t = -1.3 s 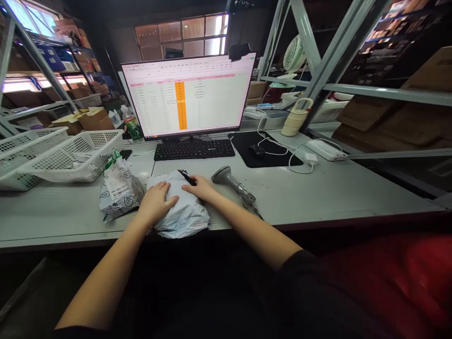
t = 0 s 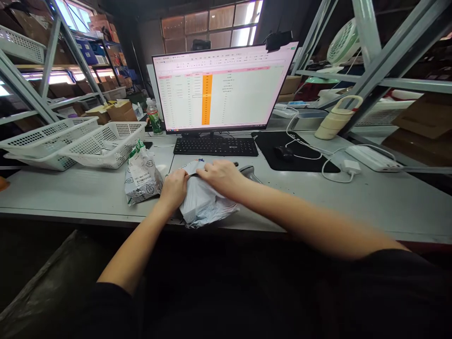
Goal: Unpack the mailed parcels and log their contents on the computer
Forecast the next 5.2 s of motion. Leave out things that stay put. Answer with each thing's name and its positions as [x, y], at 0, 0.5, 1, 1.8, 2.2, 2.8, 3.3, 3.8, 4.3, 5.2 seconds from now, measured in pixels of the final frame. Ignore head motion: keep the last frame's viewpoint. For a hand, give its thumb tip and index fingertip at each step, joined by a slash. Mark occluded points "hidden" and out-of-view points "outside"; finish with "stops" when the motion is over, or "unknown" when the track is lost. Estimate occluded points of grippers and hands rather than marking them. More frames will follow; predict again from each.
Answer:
light grey plastic mailer: [205, 197] [191, 216] [199, 211] [203, 215] [195, 213] [205, 212] [206, 211] [205, 217] [207, 212] [211, 213]
light blue box: hidden hidden hidden [191, 205] [187, 207] [188, 205] [187, 204] [180, 207] [186, 205] [184, 206]
black utility knife: [203, 171] hidden hidden [289, 186] stops
grey barcode scanner: [250, 174] [250, 174] [250, 174] [250, 174] [250, 174] [250, 174] [224, 184] [218, 192] [253, 186] [253, 186]
left hand: [186, 175]/[187, 178] [165, 186]/[166, 191] [174, 189]/[182, 191] [173, 211]/[162, 217] [143, 210]/[134, 217] [161, 223]/[158, 224] [159, 221]/[162, 218] [160, 224]/[162, 223] [161, 225]/[160, 218] [161, 221]/[165, 218]
right hand: [208, 172]/[205, 174] [261, 151]/[258, 147] [249, 170]/[241, 165] [206, 207]/[220, 210] [226, 201]/[239, 209] [245, 181]/[252, 159] [224, 187]/[213, 168] [225, 200]/[212, 172] [242, 158]/[239, 161] [207, 199]/[195, 188]

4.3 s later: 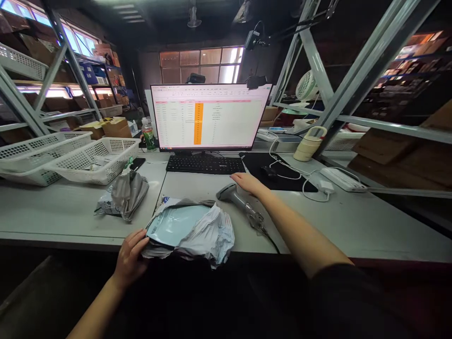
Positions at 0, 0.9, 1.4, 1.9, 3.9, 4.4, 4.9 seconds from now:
light grey plastic mailer: [198, 233] [202, 234] [197, 224] [205, 226] [185, 219] [199, 222] [179, 228]
light blue box: [177, 225] [175, 227] [185, 228] [187, 233] [165, 225] [147, 218] [126, 211]
left hand: [149, 248]/[149, 240] [150, 243]/[154, 241] [152, 239]/[157, 226] [151, 240]/[156, 219] [161, 251]/[171, 244] unknown
right hand: [231, 177]/[228, 180] [198, 220]/[186, 208] [203, 257]/[205, 254] [216, 265]/[213, 263] [207, 214]/[206, 219] [210, 199]/[207, 201] [206, 197]/[199, 190]

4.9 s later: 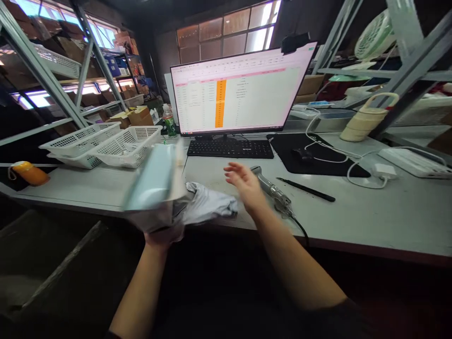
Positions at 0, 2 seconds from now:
light grey plastic mailer: [201, 204] [54, 241]
left hand: [180, 211]/[186, 205] [48, 196]/[44, 196]

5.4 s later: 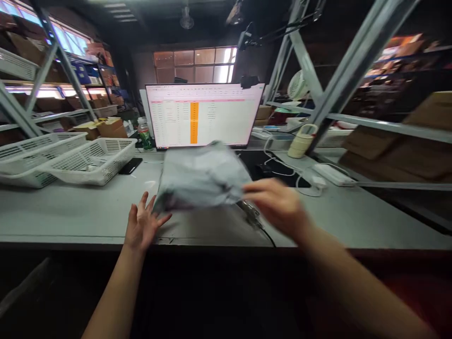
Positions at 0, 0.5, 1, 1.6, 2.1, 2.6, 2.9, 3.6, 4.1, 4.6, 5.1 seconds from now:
grey China Post mailer: [201, 179] [173, 212] [172, 215] [171, 216] [171, 219] [171, 219] [173, 218] [171, 209] [181, 193] [172, 196] [166, 199]
black utility knife: hidden [283, 204] [283, 204] [283, 204] [283, 204] [283, 204] [283, 204] [260, 183] [221, 178] [205, 163] [174, 171]
grey barcode scanner: [251, 213] [251, 213] [217, 187] [222, 188] [229, 201] stops
left hand: [139, 202]/[150, 193] [139, 214]/[134, 200] [138, 213]/[135, 200] [138, 214]/[134, 201] [139, 214]/[133, 200] [139, 213]/[135, 200] [137, 212]/[134, 201] [158, 231]/[161, 230] [160, 178]/[162, 180] [163, 168]/[159, 176] [161, 165]/[158, 173]
right hand: [236, 210]/[227, 213] [232, 190]/[235, 177] [211, 185]/[203, 176] [212, 186]/[211, 174] [233, 179]/[227, 176] [226, 172]/[222, 170] [236, 164]/[233, 161] [258, 189]/[253, 179] [206, 185]/[206, 173] [208, 162]/[197, 151] [199, 170]/[188, 172]

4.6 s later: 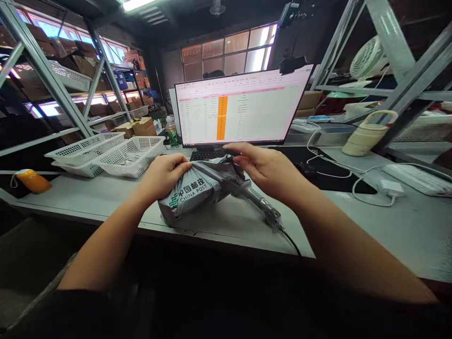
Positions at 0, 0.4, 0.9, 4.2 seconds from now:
grey China Post mailer: [198, 190] [191, 194] [197, 189] [219, 190]
black utility knife: [232, 159] [200, 164] hidden [308, 200]
left hand: [190, 164]/[185, 171] [188, 161]/[185, 169] [173, 165]/[182, 160] [186, 201]/[144, 180]
right hand: [236, 158]/[224, 147] [226, 166]/[214, 168] unknown

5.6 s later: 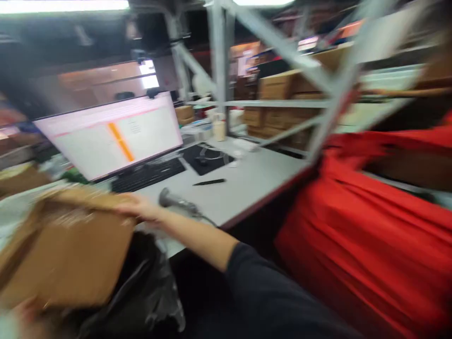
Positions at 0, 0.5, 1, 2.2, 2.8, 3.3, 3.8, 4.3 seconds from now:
taped brown cardboard box: hidden hidden [98, 212] [58, 270] [42, 273] [61, 261] [62, 256] [63, 256]
black utility knife: [210, 182] [210, 182] [210, 182] [210, 182] [201, 185] [146, 202] [136, 203] [135, 205]
grey barcode scanner: [178, 203] [178, 203] [178, 203] [148, 208] [155, 211] stops

